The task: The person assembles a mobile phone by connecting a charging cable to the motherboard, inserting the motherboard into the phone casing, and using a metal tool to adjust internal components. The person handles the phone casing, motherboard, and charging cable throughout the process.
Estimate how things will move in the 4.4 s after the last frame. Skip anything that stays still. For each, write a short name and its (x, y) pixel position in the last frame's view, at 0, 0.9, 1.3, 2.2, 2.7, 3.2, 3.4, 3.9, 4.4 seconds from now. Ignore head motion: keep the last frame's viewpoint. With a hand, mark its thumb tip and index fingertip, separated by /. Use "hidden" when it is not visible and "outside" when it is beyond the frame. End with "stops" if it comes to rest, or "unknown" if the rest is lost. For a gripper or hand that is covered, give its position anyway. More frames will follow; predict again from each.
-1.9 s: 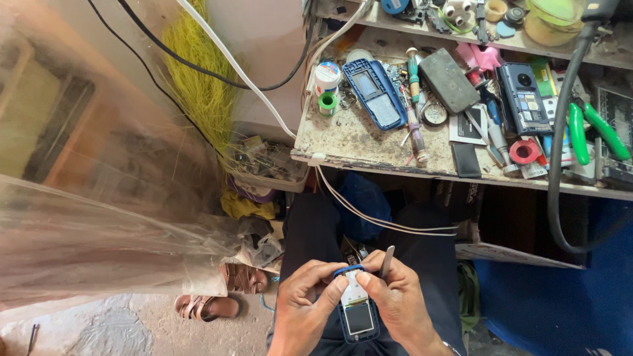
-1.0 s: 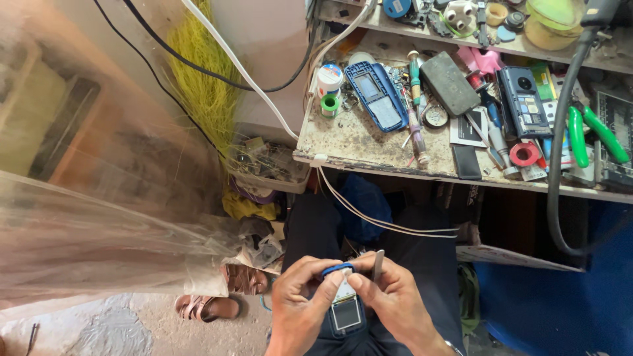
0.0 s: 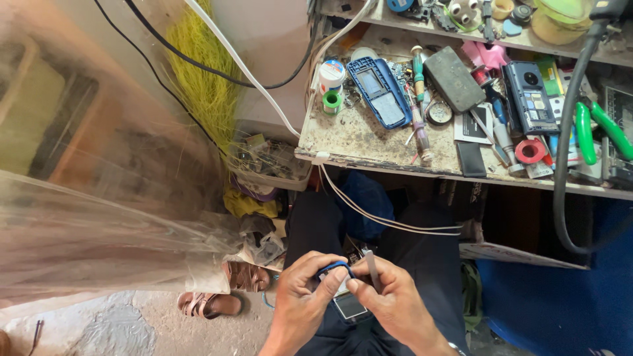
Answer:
blue phone back casing: (345, 295) (353, 279) (355, 280) (361, 296) (366, 311) (361, 308) (355, 302) (339, 287) (350, 288)
phone motherboard with screen: (345, 294) (349, 267) (349, 269) hidden hidden (361, 305) (355, 300) (339, 283) (350, 285)
metal tweezers: (374, 273) (385, 280) (387, 280) (391, 297) (406, 316) (401, 261) (398, 259) (426, 263) (411, 288)
left hand: (343, 272)/(343, 263) (342, 287)/(342, 270) (348, 292)/(347, 270) (357, 303)/(353, 285) (367, 313)/(361, 297) (348, 279)/(351, 263) (345, 277)/(342, 255) (335, 253)/(340, 240) (337, 254)/(355, 245)
right hand: (351, 283)/(347, 278) (360, 288)/(357, 270) (362, 290)/(359, 272) (364, 303)/(368, 292) (371, 316)/(375, 304) (370, 278)/(362, 265) (371, 280)/(364, 264) (423, 250)/(399, 267) (383, 286)/(383, 276)

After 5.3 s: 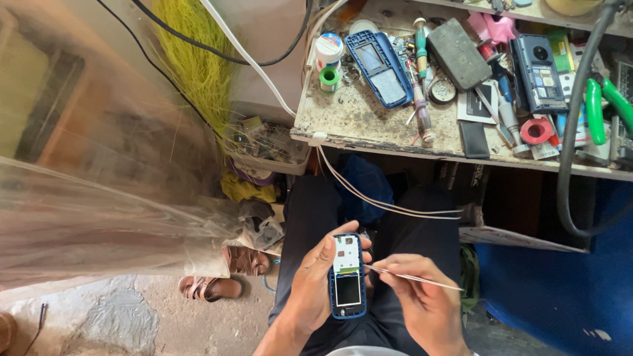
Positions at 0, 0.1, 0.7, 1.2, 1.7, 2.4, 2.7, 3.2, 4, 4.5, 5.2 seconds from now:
blue phone back casing: (346, 276) (346, 274) (343, 265) (341, 268) (337, 261) (338, 265) (337, 265) (348, 253) (361, 253) (360, 256) (360, 259)
phone motherboard with screen: (346, 272) (346, 270) (344, 262) (342, 265) (338, 260) (339, 263) (340, 263) (347, 252) (358, 253) (358, 255) (357, 259)
metal tweezers: (414, 278) (418, 279) (365, 315) (387, 290) (360, 326) (373, 308) (377, 311) (404, 304) (418, 302) (417, 318) (420, 313)
left hand: (327, 236)/(356, 224) (322, 234)/(353, 219) (327, 236)/(342, 213) (312, 235)/(333, 211) (318, 237)/(328, 212) (317, 239)/(332, 213) (313, 241)/(335, 214) (307, 260)/(316, 210) (341, 284)/(325, 242) (343, 290)/(327, 246) (344, 296)/(326, 249)
right hand: (387, 278)/(391, 267) (389, 280)/(393, 268) (351, 306)/(346, 294) (359, 290)/(360, 281) (346, 307)/(340, 296) (350, 303)/(344, 292) (349, 297)/(347, 295) (371, 290)/(383, 283) (386, 285)/(396, 285) (384, 293)/(397, 291) (383, 292)/(398, 287)

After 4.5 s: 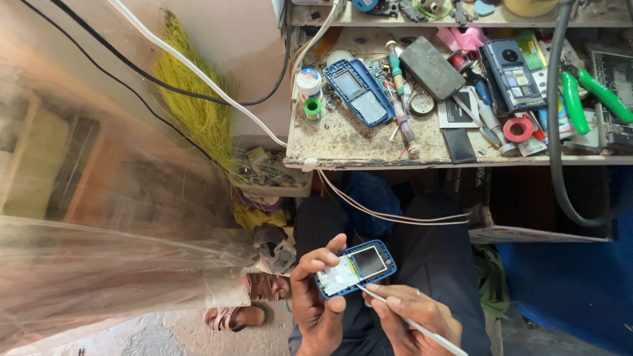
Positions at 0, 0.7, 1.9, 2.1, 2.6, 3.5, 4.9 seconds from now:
blue phone back casing: (354, 269) (353, 272) (345, 272) (345, 274) (348, 275) (377, 266) (363, 248)
phone motherboard with screen: (352, 268) (351, 272) (343, 271) (343, 274) (346, 274) (375, 264) (363, 250)
metal tweezers: (413, 323) (418, 318) (398, 328) (412, 305) (421, 313) (434, 236) (431, 279)
left hand: (340, 303)/(323, 262) (341, 309)/(322, 266) (336, 313)/(315, 268) (336, 311)/(317, 266) (328, 306)/(316, 262) (369, 315)/(340, 262) (357, 238)/(368, 224)
right hand: (380, 302)/(392, 299) (382, 301)/(394, 295) (366, 306)/(378, 301) (376, 296)/(385, 292) (388, 299)/(397, 297) (417, 233)/(392, 226) (408, 282)/(409, 273)

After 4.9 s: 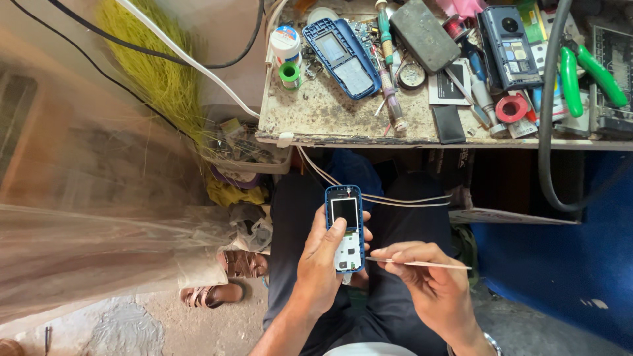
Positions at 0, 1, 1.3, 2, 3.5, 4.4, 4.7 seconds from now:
blue phone back casing: (345, 229) (343, 234) (341, 236) (341, 237) (347, 242) (350, 252) (349, 249)
phone motherboard with screen: (345, 232) (344, 237) (342, 239) (341, 240) (348, 246) (349, 258) (348, 255)
metal tweezers: (417, 263) (406, 259) (406, 260) (422, 281) (413, 234) (421, 216) (433, 211)
left hand: (339, 219)/(352, 204) (332, 220)/(342, 199) (323, 220)/(346, 208) (318, 221)/(356, 221) (326, 231)/(357, 224) (323, 228)/(369, 237) (321, 230)/(359, 227)
right hand: (392, 266)/(393, 257) (384, 265)/(387, 258) (384, 265)/(388, 261) (396, 276)/(401, 268) (387, 232)/(389, 225) (406, 222)/(408, 215) (405, 214)/(393, 207)

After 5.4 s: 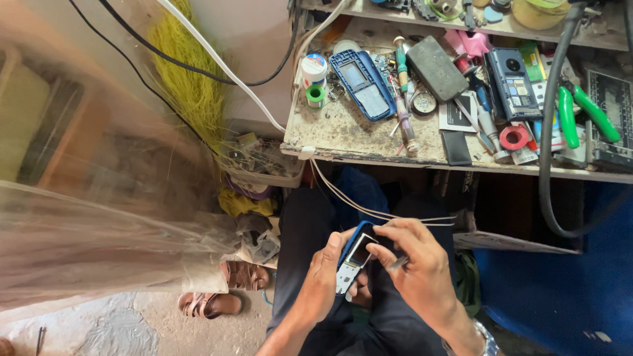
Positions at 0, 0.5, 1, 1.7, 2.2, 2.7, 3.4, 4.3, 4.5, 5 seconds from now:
blue phone back casing: (351, 255) (358, 240) (357, 245) (358, 257) (357, 255) (355, 262) (355, 273) (358, 261) stops
phone motherboard with screen: (354, 263) (362, 257) (358, 258) (361, 264) (359, 265) (363, 269) (363, 274) (359, 266) (357, 267) (363, 272)
metal tweezers: (398, 263) (403, 227) (381, 254) (376, 266) (377, 262) (380, 265) (381, 274) (374, 267) stops
left hand: (331, 235)/(365, 232) (350, 262)/(361, 240) (336, 260)/(340, 233) (339, 266)/(334, 230) (338, 261)/(335, 241) (353, 275)/(342, 235) (359, 302)/(357, 248) (349, 278)/(347, 239) (350, 279)/(347, 240) (346, 277)/(346, 247)
right hand: (373, 248)/(381, 228) (384, 246)/(389, 227) (368, 273)/(372, 237) (374, 282)/(367, 247) (364, 285)/(367, 247) (358, 278)/(366, 249) (361, 292)/(367, 262) (355, 278)/(355, 253) (357, 280)/(356, 256) (357, 288)/(372, 253)

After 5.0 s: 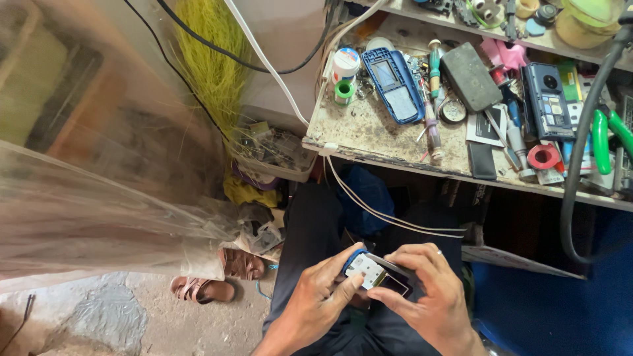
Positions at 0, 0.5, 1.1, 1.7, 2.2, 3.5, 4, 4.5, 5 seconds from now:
blue phone back casing: (376, 269) (363, 272) (377, 301) (377, 305) (364, 274) (362, 267) (372, 297) (368, 286) (365, 285)
phone motherboard with screen: (378, 277) (367, 275) (379, 301) (379, 305) (371, 276) (367, 269) (374, 297) (374, 286) (377, 282)
metal tweezers: (392, 268) (390, 274) (392, 258) (392, 257) (379, 275) (373, 271) (383, 256) (396, 257) (386, 280)
left hand: (359, 280)/(361, 249) (357, 280)/(363, 254) (366, 283)/(371, 273) (366, 283)/(373, 278) (362, 282)/(359, 252) (360, 274)/(362, 250) (360, 281)/(366, 264) (366, 278)/(362, 257) (367, 284)/(361, 256)
right hand: (371, 292)/(390, 258) (367, 291)/(373, 264) (376, 278)/(376, 276) (375, 278)/(376, 278) (362, 293)/(373, 258) (363, 288)/(374, 254) (375, 276)/(371, 271) (374, 273)/(385, 263) (373, 296)/(372, 269)

